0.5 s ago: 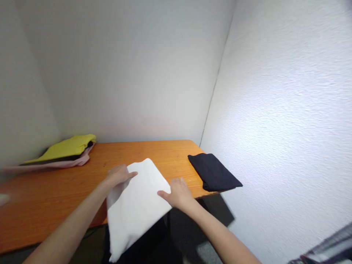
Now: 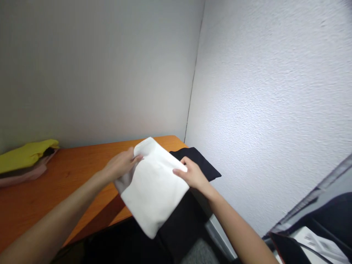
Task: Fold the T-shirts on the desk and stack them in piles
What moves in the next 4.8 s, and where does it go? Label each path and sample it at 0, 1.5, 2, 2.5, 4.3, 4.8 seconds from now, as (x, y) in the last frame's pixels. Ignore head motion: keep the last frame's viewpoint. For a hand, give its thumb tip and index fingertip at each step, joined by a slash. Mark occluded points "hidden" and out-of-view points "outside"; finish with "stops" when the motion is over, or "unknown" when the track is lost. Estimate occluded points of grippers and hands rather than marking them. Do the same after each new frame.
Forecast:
white T-shirt: (154, 185) (186, 160) stops
yellow T-shirt: (25, 155) (25, 155) (19, 150) (76, 192) hidden (102, 174)
left hand: (142, 156)/(136, 156) (111, 163)/(108, 152) (22, 150)/(26, 156) (72, 207)/(68, 222) unknown

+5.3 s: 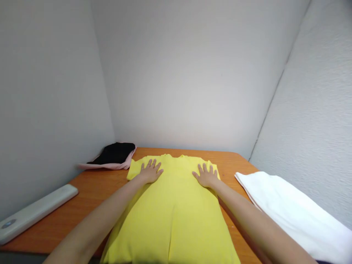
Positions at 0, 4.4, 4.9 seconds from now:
yellow T-shirt: (174, 205) (178, 214) (177, 217)
right hand: (193, 171)/(200, 165) (164, 149)/(164, 149) (164, 164)/(171, 156)

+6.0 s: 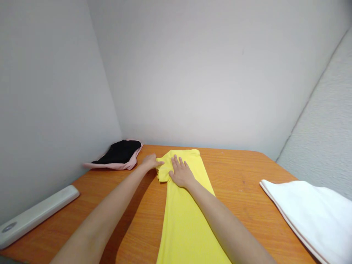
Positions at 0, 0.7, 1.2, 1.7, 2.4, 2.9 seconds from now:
yellow T-shirt: (186, 209) (187, 221) (191, 221) (189, 215) stops
left hand: (163, 162)/(157, 161) (170, 152)/(167, 154) unknown
right hand: (170, 171)/(173, 159) (161, 179)/(170, 171) (174, 180)/(176, 185) (170, 161)/(170, 154) (190, 187)/(193, 171) (210, 263)/(200, 219)

